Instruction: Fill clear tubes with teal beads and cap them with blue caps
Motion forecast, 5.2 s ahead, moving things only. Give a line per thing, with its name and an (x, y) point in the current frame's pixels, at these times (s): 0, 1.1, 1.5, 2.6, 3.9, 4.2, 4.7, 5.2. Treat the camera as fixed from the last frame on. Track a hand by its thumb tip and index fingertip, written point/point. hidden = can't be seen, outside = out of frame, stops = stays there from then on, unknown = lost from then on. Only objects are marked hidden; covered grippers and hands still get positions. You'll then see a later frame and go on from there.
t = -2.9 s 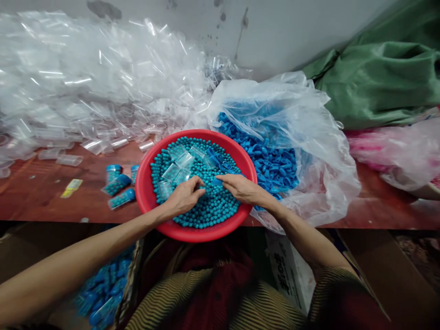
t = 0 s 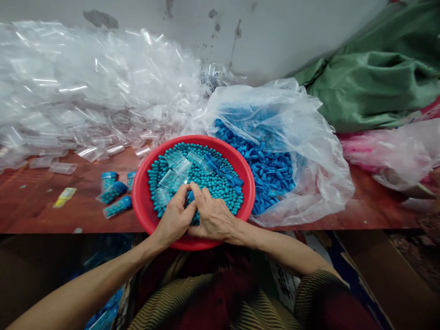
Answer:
clear plastic tube: (192, 202) (122, 155) stops
blue cap: (191, 195) (128, 160) stops
blue cap: hidden hidden hidden (213, 184) (200, 188) (199, 187) (193, 188) (194, 186)
left hand: (199, 199)/(200, 194) (198, 194)/(197, 186) (205, 197)/(205, 192) (201, 198)/(199, 192) (206, 196)/(205, 188) (204, 194)/(204, 180) (202, 192)/(199, 185) (201, 191)/(198, 181)
right hand: (183, 226)/(186, 185) (224, 171)/(225, 169) (220, 174)/(220, 173) (216, 187)/(218, 183) (209, 193)/(201, 189) (208, 191)/(200, 188) (203, 193)/(196, 192) (204, 184)/(203, 171)

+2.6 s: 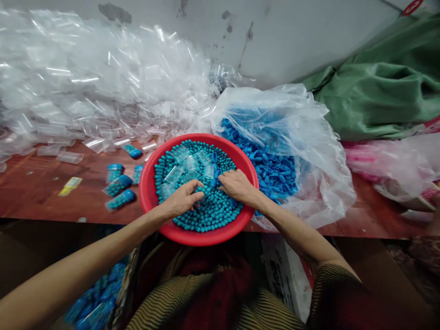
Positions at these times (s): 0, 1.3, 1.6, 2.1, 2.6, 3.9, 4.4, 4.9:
clear plastic tube: (199, 191) (204, 192) (203, 191) (198, 191) (199, 190) (120, 178) (118, 150) (118, 150)
blue cap: (217, 182) (206, 186) (205, 184) (200, 185) (201, 183) (120, 168) (116, 156) (116, 156)
clear plastic tube: hidden hidden hidden hidden hidden hidden (180, 178) (200, 189)
left hand: (207, 195)/(204, 190) (213, 194)/(211, 186) (212, 191)/(210, 178) (209, 189)/(205, 182) (208, 188)/(205, 178) (128, 170)/(124, 161) (187, 181)/(190, 179) (204, 195)/(205, 189)
right hand: (221, 186)/(223, 182) (215, 191)/(208, 187) (214, 188)/(206, 185) (210, 191)/(203, 189) (211, 181)/(210, 168) (217, 188)/(214, 178) (210, 185)/(208, 182) (208, 194)/(204, 190)

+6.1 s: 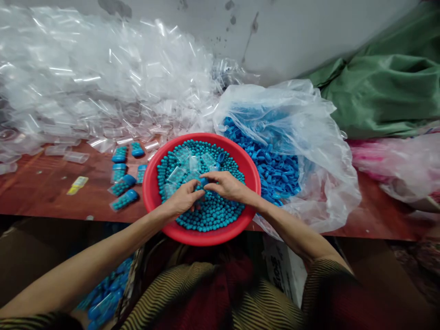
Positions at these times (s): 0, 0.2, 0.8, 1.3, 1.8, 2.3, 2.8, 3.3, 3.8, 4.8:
clear plastic tube: (199, 187) (196, 188) (200, 188) (197, 192) (198, 186) (202, 190) (198, 188) (201, 189) (199, 195) (94, 189)
blue cap: (203, 182) (207, 186) (209, 182) (200, 186) (211, 175) (205, 184) (200, 182) (202, 182) (198, 187) (90, 200)
left hand: (206, 192)/(205, 189) (203, 189)/(201, 187) (209, 190)/(206, 186) (209, 185)/(204, 184) (208, 188)/(205, 178) (210, 191)/(209, 176) (207, 187)/(203, 180) (210, 190)/(207, 172) (206, 190)/(205, 189) (192, 190)/(194, 184)
right hand: (206, 185)/(199, 178) (210, 193)/(200, 185) (214, 187)/(207, 178) (206, 191)/(198, 188) (213, 182)/(209, 176) (212, 187)/(206, 185) (210, 192)/(201, 183) (197, 210)/(199, 172) (191, 215)/(193, 179) (205, 188)/(203, 181)

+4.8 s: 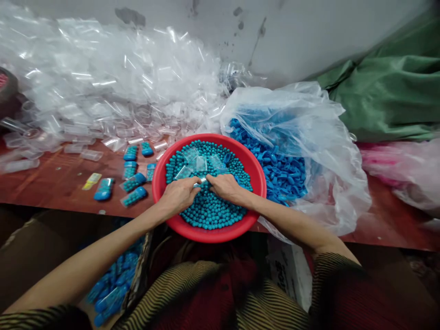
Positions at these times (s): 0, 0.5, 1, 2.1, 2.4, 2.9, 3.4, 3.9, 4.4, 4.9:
clear plastic tube: (201, 182) (210, 176) (204, 183) (209, 190) (210, 189) (207, 189) (214, 185) (211, 194) (179, 185) (117, 180)
blue cap: hidden (239, 196) (236, 193) (212, 184) (213, 183) (209, 181) (216, 180) (211, 187) (181, 177) (117, 175)
left hand: (199, 188)/(200, 183) (219, 177)/(217, 175) (216, 191)/(211, 188) (219, 192)/(217, 182) (217, 188)/(215, 176) (216, 185)/(210, 178) (221, 187)/(216, 174) (220, 189)/(216, 189) (184, 183)/(186, 173) (124, 173)/(118, 163)
right hand: (211, 187)/(209, 181) (224, 178)/(219, 174) (240, 188)/(230, 192) (218, 187)/(213, 185) (219, 187)/(213, 186) (217, 192)/(209, 186) (216, 190)/(209, 173) (205, 209)/(209, 177) (205, 204)/(206, 170) (205, 196)/(198, 193)

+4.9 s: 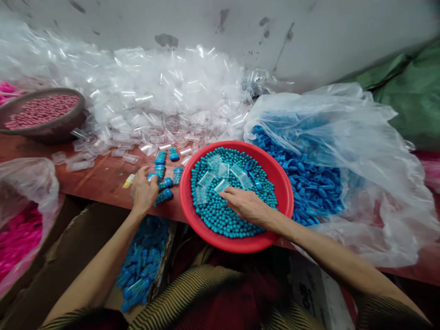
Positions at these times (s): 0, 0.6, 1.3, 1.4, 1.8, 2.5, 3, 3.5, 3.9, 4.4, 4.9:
clear plastic tube: hidden (215, 183) (218, 181) (220, 184) (228, 189) (233, 217) (232, 211) (230, 217) (231, 215) (233, 212) (234, 209)
left hand: (157, 174)/(152, 166) (214, 185)/(218, 181) (226, 187)/(223, 181) (227, 192)/(224, 186) (231, 200)/(229, 196) (233, 228)/(237, 215) (230, 217)/(234, 208) (229, 225)/(230, 214) (228, 220)/(235, 203) (231, 225)/(237, 198) (229, 216)/(239, 204)
right hand: (227, 202)/(220, 198) (226, 188)/(221, 188) (251, 174)/(248, 174) (243, 187)/(240, 179) (237, 190)/(229, 179) (252, 181)/(246, 177) (249, 188)/(247, 191) (243, 186)/(238, 187) (238, 195)/(233, 194) (241, 202)/(232, 198) (241, 186)/(236, 181)

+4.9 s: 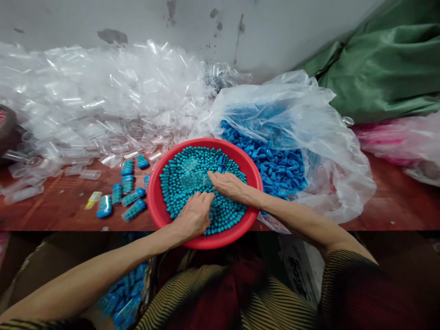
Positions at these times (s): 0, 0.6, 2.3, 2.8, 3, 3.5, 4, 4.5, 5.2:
clear plastic tube: (210, 208) (210, 204) hidden hidden hidden (203, 201) (203, 202) (216, 204) (223, 210)
left hand: (205, 216)/(214, 201) (208, 217)/(211, 195) (218, 190)/(207, 172) unknown
right hand: (213, 183)/(209, 179) (216, 197)/(212, 199) (209, 159)/(204, 164) (195, 184)/(198, 177) (194, 185)/(197, 179) (207, 180)/(200, 180) (216, 186)/(209, 183) (221, 203)/(213, 202) (221, 204)/(223, 206)

